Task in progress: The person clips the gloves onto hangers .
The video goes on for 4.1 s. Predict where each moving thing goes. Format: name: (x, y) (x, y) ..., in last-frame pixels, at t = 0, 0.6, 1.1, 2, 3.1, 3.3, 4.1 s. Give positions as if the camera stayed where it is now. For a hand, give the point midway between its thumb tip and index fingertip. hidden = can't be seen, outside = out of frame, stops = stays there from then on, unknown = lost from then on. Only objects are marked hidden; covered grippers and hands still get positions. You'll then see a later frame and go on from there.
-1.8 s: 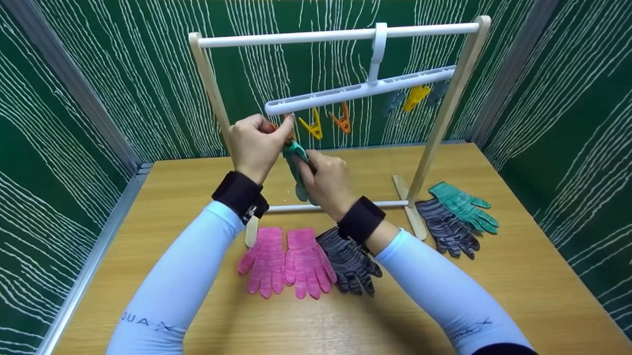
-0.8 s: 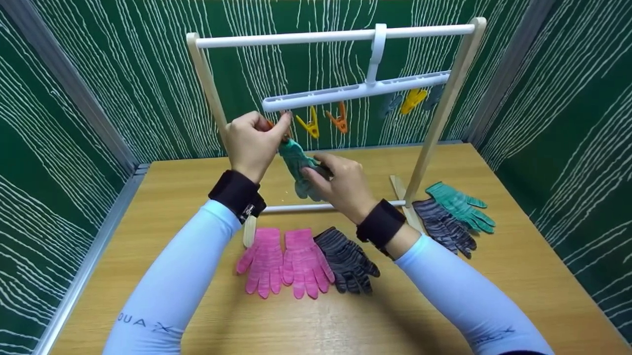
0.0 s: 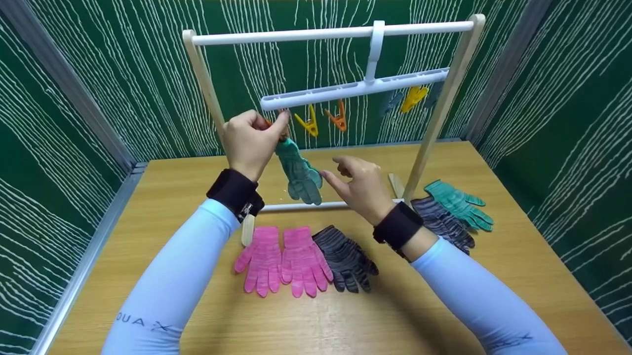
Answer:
right hand: (340, 166) (349, 172) (353, 185) (357, 214) (354, 239) stops

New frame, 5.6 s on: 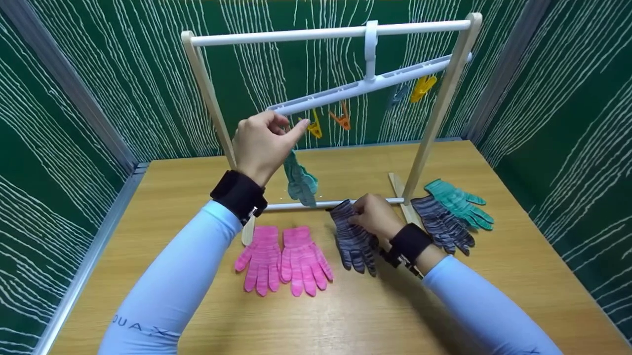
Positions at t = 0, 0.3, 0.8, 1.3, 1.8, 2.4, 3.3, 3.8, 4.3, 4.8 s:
dark grey striped glove: (354, 238) (357, 233) (360, 223) (361, 215) (359, 208) (359, 205) (358, 204) (358, 204) (354, 200) (351, 194)
left hand: (309, 124) (314, 125) (323, 129) (321, 129) (320, 122) (322, 122) (319, 115) stops
right hand: (369, 217) (373, 211) (378, 204) (378, 199) (377, 194) (378, 191) (376, 192) (377, 191) (373, 188) (370, 182)

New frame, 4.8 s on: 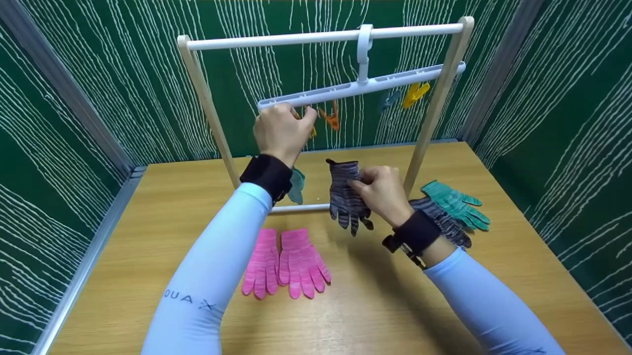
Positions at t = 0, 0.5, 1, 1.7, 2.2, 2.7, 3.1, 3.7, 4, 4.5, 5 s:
dark grey striped glove: (348, 196) (342, 189) (336, 183) (329, 180) (326, 177) (326, 175) stops
right hand: (367, 184) (362, 177) (359, 171) (352, 167) (347, 165) (343, 163) (343, 159) stops

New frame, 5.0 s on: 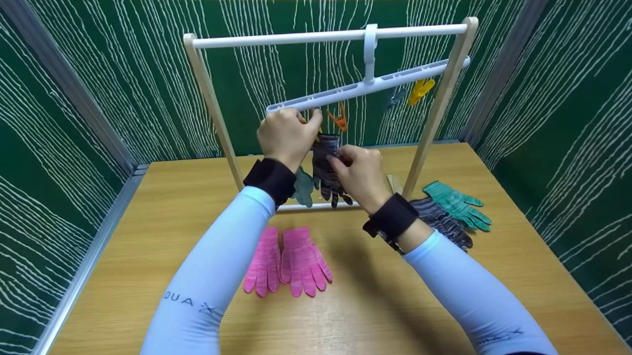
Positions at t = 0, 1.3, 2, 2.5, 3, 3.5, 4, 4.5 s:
left hand: (322, 119) (321, 120) (322, 123) (323, 122) (321, 124) (317, 130) (305, 136) (296, 148)
right hand: (344, 156) (345, 158) (350, 165) (353, 169) (354, 181) (345, 203) (336, 220) (329, 231)

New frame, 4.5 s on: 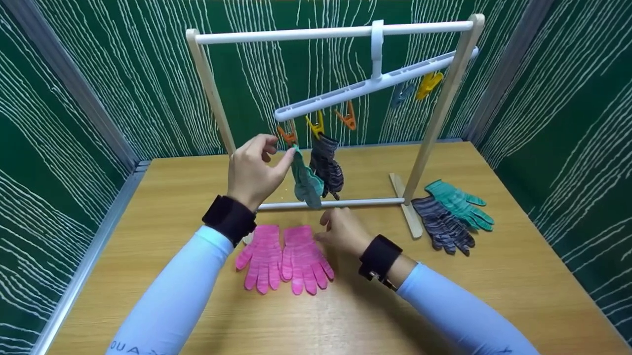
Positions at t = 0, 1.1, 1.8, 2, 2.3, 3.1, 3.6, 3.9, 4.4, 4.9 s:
pink knit glove: (306, 260) (305, 260) (307, 258) (310, 256) (313, 253) (316, 247) (317, 242) (317, 237) (315, 233) (315, 230)
left hand: (298, 146) (287, 177) (288, 189) (289, 194) (293, 198) (302, 208) (306, 214) (309, 215) (315, 217) (316, 214)
right hand: (331, 229) (327, 247) (330, 243) (329, 241) (328, 239) (329, 230) (330, 226) (331, 224) (331, 220) (333, 218)

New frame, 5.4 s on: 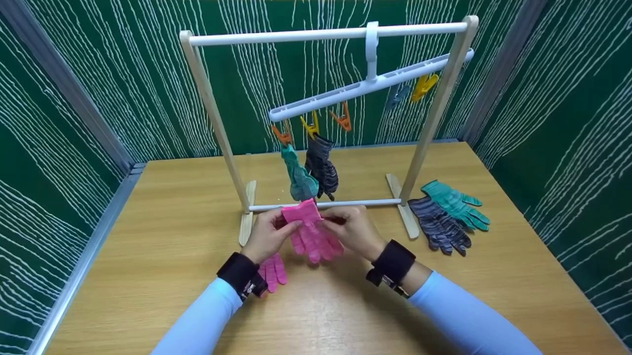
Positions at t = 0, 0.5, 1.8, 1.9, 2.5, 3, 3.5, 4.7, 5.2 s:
pink knit glove: (311, 233) (311, 232) (314, 233) (315, 233) (318, 232) (319, 233) (321, 235) (338, 224) (345, 210)
left hand: (314, 215) (312, 217) (317, 216) (317, 216) (320, 216) (321, 217) (323, 218) (340, 207) (346, 195)
right hand: (331, 219) (336, 214) (354, 169) (355, 165) (358, 144) (360, 129) (358, 117) (349, 113) (349, 113)

